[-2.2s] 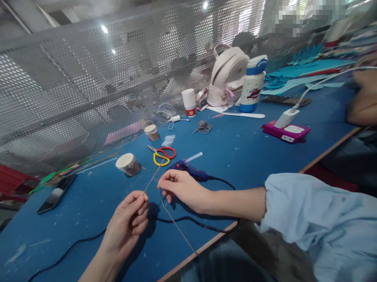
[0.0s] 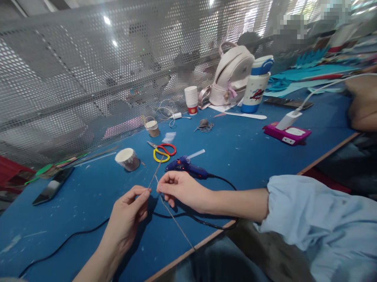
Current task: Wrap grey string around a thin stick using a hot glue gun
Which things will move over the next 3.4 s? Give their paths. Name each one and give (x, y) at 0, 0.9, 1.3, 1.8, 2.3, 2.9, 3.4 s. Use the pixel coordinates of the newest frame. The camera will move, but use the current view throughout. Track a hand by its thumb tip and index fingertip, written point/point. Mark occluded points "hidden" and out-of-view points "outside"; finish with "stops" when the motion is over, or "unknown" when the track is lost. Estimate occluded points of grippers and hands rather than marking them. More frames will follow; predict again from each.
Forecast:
grey string: (171, 215) (172, 217) (172, 217) (173, 217) (173, 218) (176, 222) (174, 221)
left hand: (152, 190)/(150, 194) (146, 190)/(147, 192) (146, 189)/(148, 194) (152, 192)/(150, 197) (152, 190)/(148, 199) (150, 190)/(144, 194) (149, 194)/(142, 198)
right hand: (158, 188)/(159, 189) (160, 186)/(163, 187) (159, 188)/(162, 189) (157, 191)/(160, 193) (157, 193)/(160, 195) (157, 200)/(159, 200) (162, 188)/(161, 181)

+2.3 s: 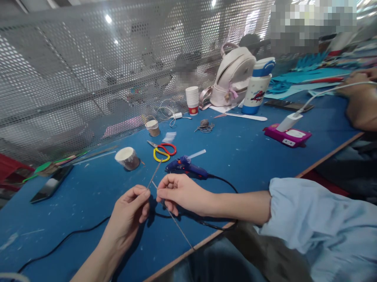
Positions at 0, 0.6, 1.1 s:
right hand: (157, 193)/(160, 195) (156, 199)/(159, 199) (162, 188)/(161, 180)

